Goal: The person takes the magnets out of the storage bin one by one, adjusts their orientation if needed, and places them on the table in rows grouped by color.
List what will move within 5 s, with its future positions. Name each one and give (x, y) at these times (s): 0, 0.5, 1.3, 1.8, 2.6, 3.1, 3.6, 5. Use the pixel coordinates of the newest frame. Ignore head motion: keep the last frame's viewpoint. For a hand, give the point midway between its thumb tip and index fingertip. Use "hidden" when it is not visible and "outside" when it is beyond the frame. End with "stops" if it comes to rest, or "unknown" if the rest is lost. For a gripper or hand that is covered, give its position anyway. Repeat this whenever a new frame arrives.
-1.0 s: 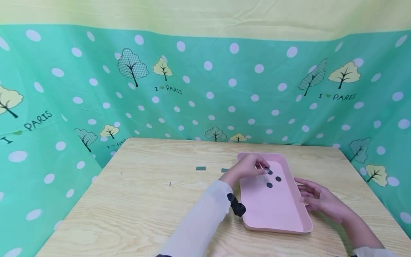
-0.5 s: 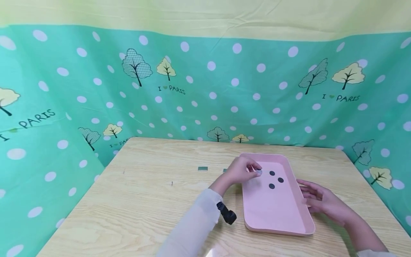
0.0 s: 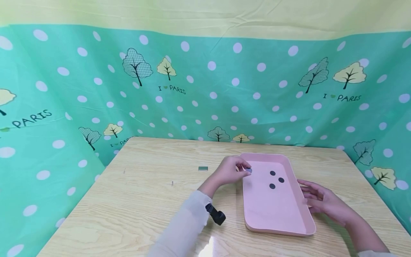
round black magnet: (249, 170) (239, 172) (231, 183) (232, 186) (232, 188) (232, 187) (232, 187) hidden
left hand: (249, 173) (239, 174) (231, 186) (232, 190) (232, 185) (238, 179) (248, 176) (275, 183)

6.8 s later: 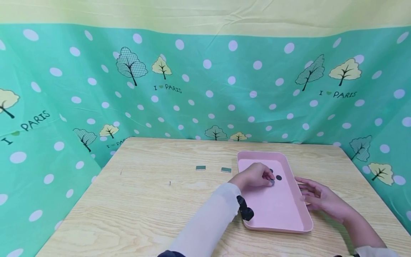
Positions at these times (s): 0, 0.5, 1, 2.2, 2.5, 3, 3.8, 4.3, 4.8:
round black magnet: (272, 182) (273, 177) (270, 173) (257, 175) (251, 175) (241, 177) (225, 180) (218, 183) (214, 185)
left hand: (272, 184) (273, 180) (271, 176) (258, 178) (252, 178) (241, 179) (224, 182) (217, 186) (213, 187)

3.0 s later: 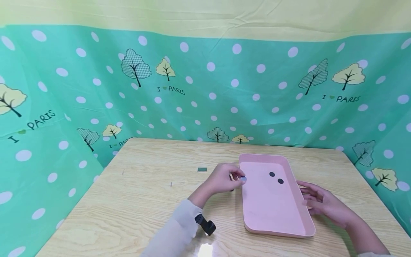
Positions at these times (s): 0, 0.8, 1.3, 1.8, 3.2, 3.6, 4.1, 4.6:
round black magnet: (243, 179) (227, 182) (220, 185) (216, 187) stops
left hand: (243, 181) (225, 184) (219, 188) (215, 189) (226, 178) (235, 175) (249, 172) (261, 170)

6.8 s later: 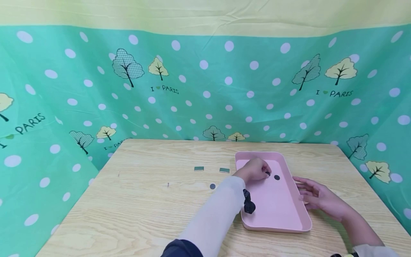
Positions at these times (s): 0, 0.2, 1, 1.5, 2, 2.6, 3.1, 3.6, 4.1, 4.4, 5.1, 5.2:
round black magnet: (268, 173) (268, 173) (271, 170) (271, 170) (270, 171) (266, 172) (259, 174) (251, 176) (241, 177) (233, 177) (214, 176) (211, 176)
left hand: (269, 176) (269, 177) (271, 173) (272, 172) (271, 172) (267, 174) (261, 175) (253, 178) (241, 180) (233, 179) (214, 179) (212, 179)

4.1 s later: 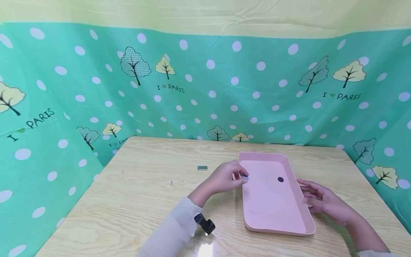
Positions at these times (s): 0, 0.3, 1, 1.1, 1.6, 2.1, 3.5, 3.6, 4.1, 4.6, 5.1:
round black magnet: (245, 178) (237, 177) (218, 176) (216, 176) (205, 180) (200, 184) hidden hidden hidden hidden (200, 185)
left hand: (245, 180) (237, 179) (218, 179) (216, 178) (205, 182) (199, 186) (212, 179) (214, 179) (227, 178) (241, 179) (256, 179)

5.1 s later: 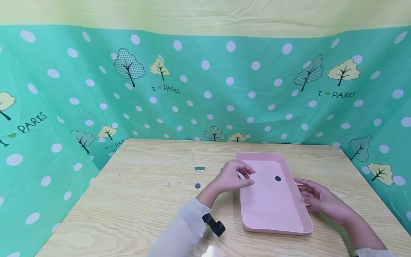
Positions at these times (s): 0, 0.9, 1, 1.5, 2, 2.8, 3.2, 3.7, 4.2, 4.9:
round black magnet: (278, 178) (278, 178) (278, 178) (278, 178) (279, 178) (279, 180) (283, 178) (281, 173) (272, 170) (261, 173)
left hand: (253, 179) (276, 180) (277, 180) (277, 181) (279, 180) (279, 183) (284, 181) (282, 175) (272, 172) (262, 175)

